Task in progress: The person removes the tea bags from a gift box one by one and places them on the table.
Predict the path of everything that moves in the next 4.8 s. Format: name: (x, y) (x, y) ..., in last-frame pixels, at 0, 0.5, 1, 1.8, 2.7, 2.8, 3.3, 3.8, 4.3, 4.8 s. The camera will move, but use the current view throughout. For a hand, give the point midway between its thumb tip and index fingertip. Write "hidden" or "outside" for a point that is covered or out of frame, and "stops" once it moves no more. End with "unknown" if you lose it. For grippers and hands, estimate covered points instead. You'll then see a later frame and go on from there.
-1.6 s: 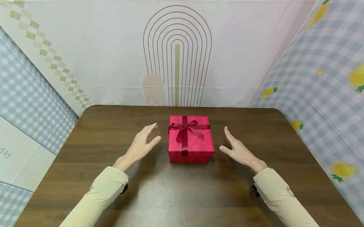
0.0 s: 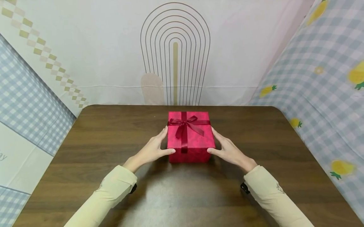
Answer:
red gift box lid with ribbon bow: (190, 131) (188, 126) (168, 120) (126, 130) (124, 146) (125, 146) stops
right hand: (209, 137) (207, 133) (189, 126) (148, 137) (144, 151) (144, 152) (146, 152) (145, 151) (159, 138) (190, 125)

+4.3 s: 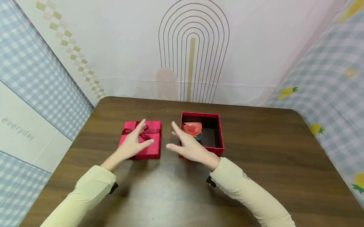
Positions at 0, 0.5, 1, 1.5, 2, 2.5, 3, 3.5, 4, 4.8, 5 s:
red and black tea bag: (192, 131) (192, 131) (192, 132) (192, 130) (191, 129) (193, 127) (204, 118) (214, 120) (226, 119) (237, 127) (233, 130)
left hand: (151, 130) (182, 134) (189, 137) stops
right hand: (171, 132) (202, 123) (199, 130) (197, 129) (194, 130) (199, 126) (212, 119) (222, 120) (234, 120) (244, 128) (240, 131)

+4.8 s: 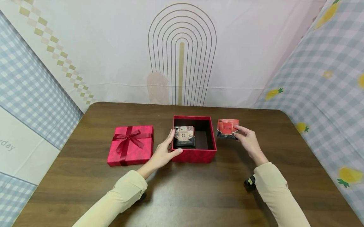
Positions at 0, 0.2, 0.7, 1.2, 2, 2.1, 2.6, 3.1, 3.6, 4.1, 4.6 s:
red and black tea bag: (227, 129) (224, 132) (221, 135) stops
right hand: (235, 129) (231, 132) (228, 135) (226, 137) (222, 126) (218, 125) (201, 129) (195, 132) (193, 135) (190, 138) (189, 136)

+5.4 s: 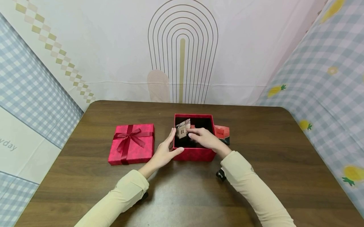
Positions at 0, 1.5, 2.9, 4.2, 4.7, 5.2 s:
beige floral and black tea bag: (183, 131) (191, 122) (222, 121) (238, 128) (243, 131) (245, 136)
right hand: (189, 132) (201, 125) (232, 125) (246, 131) (252, 134) (254, 138)

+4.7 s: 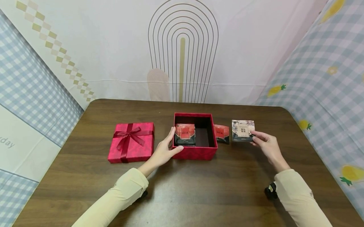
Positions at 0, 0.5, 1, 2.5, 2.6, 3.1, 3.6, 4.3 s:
right hand: (251, 133) (253, 137) (252, 140) (197, 130) (194, 131) (194, 137) (192, 137) (190, 135)

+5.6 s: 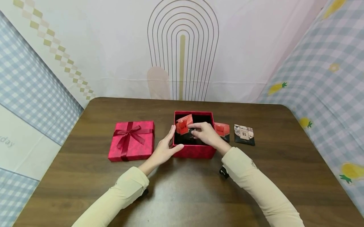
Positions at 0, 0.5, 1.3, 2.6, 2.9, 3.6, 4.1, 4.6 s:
red and black tea bag: (184, 127) (185, 125) (196, 122) (216, 122) (226, 123) (247, 127) (260, 131) (268, 136)
right hand: (191, 129) (192, 127) (205, 125) (225, 125) (235, 126) (255, 130) (267, 133) (277, 138)

